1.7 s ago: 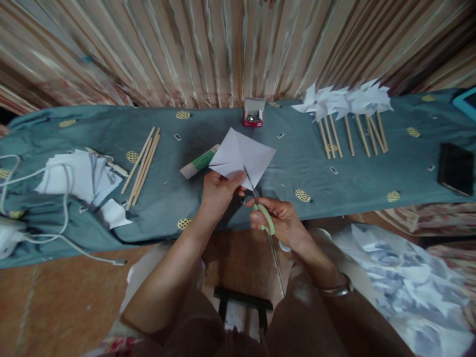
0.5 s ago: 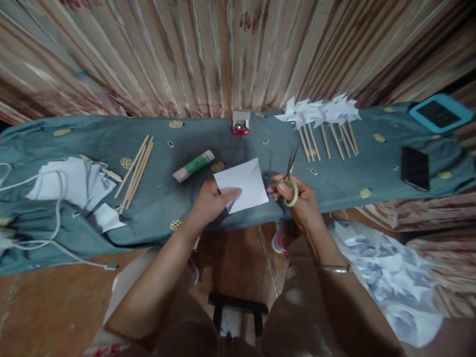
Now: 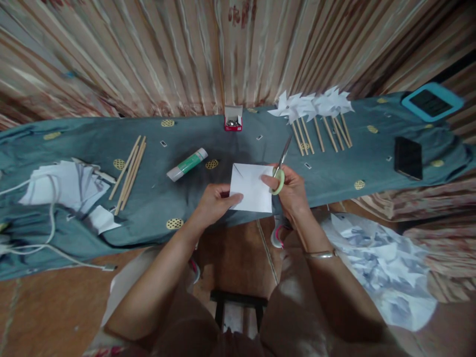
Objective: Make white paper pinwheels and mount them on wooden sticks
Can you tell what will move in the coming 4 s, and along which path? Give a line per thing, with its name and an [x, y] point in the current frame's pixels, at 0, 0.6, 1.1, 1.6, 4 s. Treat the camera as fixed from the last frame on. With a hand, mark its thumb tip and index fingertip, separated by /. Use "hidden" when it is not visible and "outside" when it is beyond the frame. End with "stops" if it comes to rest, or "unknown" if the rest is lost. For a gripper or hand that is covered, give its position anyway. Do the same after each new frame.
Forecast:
white paper square with diagonal slits: [251, 187] [266, 167] [237, 162] [216, 153] [219, 156]
scissors with light green handles: [280, 169] [299, 161] [268, 169] [240, 204] [239, 201]
left hand: [244, 197]/[243, 199] [246, 188]/[245, 188] [232, 164]/[232, 164] [209, 156]/[218, 155] [212, 162]/[215, 153]
right hand: [260, 178]/[267, 171] [278, 163]/[288, 162] [254, 170]/[256, 169] [235, 217]/[229, 211] [228, 214]/[228, 210]

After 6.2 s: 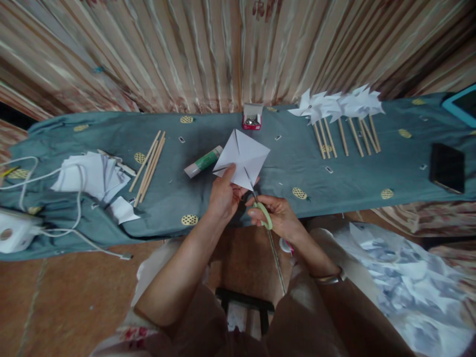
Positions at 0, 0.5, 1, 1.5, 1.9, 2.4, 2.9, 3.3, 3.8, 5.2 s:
white paper square with diagonal slits: [242, 160] [231, 158] [254, 185] [261, 184] [260, 177] [232, 159] [238, 159] [242, 160] stops
scissors with light green handles: [257, 201] [264, 207] [296, 179] [292, 181] [291, 178] [273, 194] [268, 204] stops
left hand: [235, 164]/[240, 158] [225, 162]/[227, 157] [250, 183]/[249, 187] [240, 163]/[261, 177] [270, 189]/[261, 187] [238, 170]/[232, 160] [245, 171]/[238, 166] [248, 173]/[242, 167] [248, 174]/[242, 166] [250, 176]/[244, 169]
right hand: [245, 214]/[247, 208] [255, 219]/[255, 213] [282, 188]/[281, 180] [272, 192]/[277, 183] [270, 186]/[278, 179] [266, 202]/[259, 200] [261, 220]/[258, 216] stops

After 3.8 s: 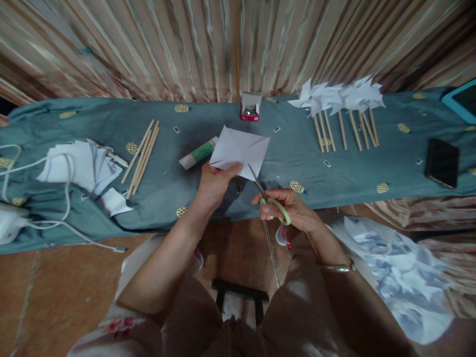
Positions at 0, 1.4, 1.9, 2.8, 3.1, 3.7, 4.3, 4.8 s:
white paper square with diagonal slits: [239, 153] [242, 155] [241, 154] [245, 157] [245, 157] [237, 154] [252, 176] [251, 176]
scissors with light green handles: [265, 196] [265, 196] [264, 196] [265, 195] [264, 195] [278, 192] [293, 171] [291, 167]
left hand: [245, 165]/[238, 158] [247, 168]/[241, 161] [246, 168]/[241, 158] [248, 171]/[244, 163] [249, 170]/[244, 162] [242, 165]/[235, 160] [250, 178]/[242, 157] [200, 164]/[196, 148]
right hand: [258, 209]/[256, 210] [255, 209]/[256, 209] [253, 210]/[256, 208] [252, 208]/[255, 208] [251, 209]/[256, 208] [267, 209]/[270, 199] [295, 183]/[305, 164] [295, 180]/[301, 164]

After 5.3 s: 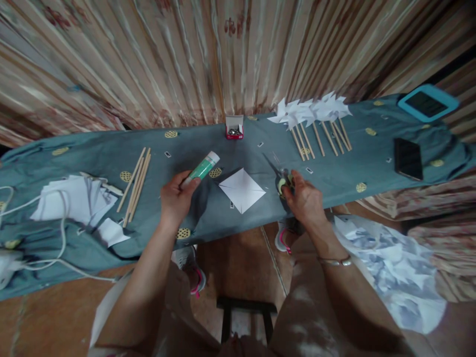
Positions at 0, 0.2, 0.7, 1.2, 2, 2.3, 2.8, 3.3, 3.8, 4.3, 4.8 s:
green and white glue stick: [200, 172] [211, 171] [251, 185] [266, 180] [275, 176] [259, 178] [252, 177] [249, 173] [246, 177] [249, 179] [253, 178]
white glue stick cap: [184, 184] [196, 187] [230, 196] [201, 186] [190, 192] stops
left hand: [198, 179]/[197, 176] [207, 177]/[204, 176] [239, 188]/[238, 192] [216, 186]/[214, 180] [250, 215]/[252, 197] [250, 217]/[251, 197] [249, 219]/[248, 199] stops
right hand: [285, 187]/[291, 171] [286, 186]/[291, 172] [253, 197]/[253, 187] [269, 173]/[265, 184] [264, 173]/[264, 179] [248, 183]/[251, 181] [241, 185]/[246, 184] [238, 184]/[247, 184] [236, 187]/[246, 189] [237, 189]/[246, 188] [242, 188]/[248, 187]

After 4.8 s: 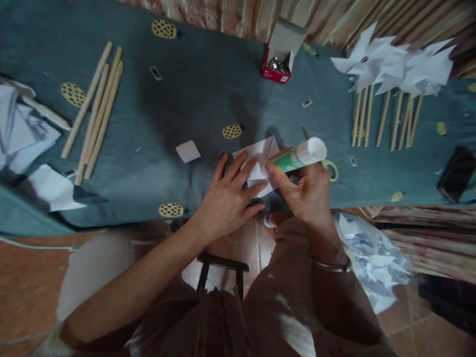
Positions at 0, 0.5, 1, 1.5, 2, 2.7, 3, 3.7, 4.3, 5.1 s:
green and white glue stick: [295, 157] [297, 152] [290, 149] [289, 154] [337, 144] [336, 161] [326, 174] [303, 179] [298, 179] [278, 179]
white glue stick cap: [187, 152] [187, 152] [187, 152] [187, 152] [187, 152] [186, 151] [224, 168] [259, 187] [258, 188] [250, 188]
left hand: [262, 206]/[265, 183] [262, 207]/[266, 184] [262, 207]/[265, 184] [260, 205]/[265, 184] [261, 204]/[265, 185] [193, 162]/[190, 138] [229, 178]/[225, 160] [264, 202]/[259, 180] [264, 201]/[257, 180] [252, 195]/[254, 180]
right hand: [267, 165]/[274, 165] [268, 159]/[273, 159] [263, 159]/[269, 161] [263, 165]/[271, 164] [316, 139]/[307, 151] [353, 149]/[330, 155] [334, 168]/[317, 168] [322, 179]/[304, 181] [314, 178]/[299, 182] [287, 177]/[274, 180]

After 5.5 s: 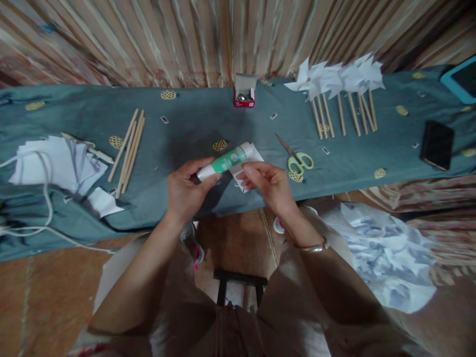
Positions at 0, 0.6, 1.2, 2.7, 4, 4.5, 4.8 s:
green and white glue stick: [225, 162] [199, 154] stops
white glue stick cap: [205, 174] [182, 163] stops
left hand: [222, 173]/[215, 162] [241, 196]/[242, 174] [242, 186]/[246, 179] [252, 202]/[258, 181] [253, 199]/[258, 184] stops
right hand: [246, 165]/[244, 172] [260, 188]/[256, 175] [255, 191]/[253, 176] [259, 184]/[256, 179] [258, 184]/[255, 180] [259, 183]/[257, 185] [258, 182]/[257, 185]

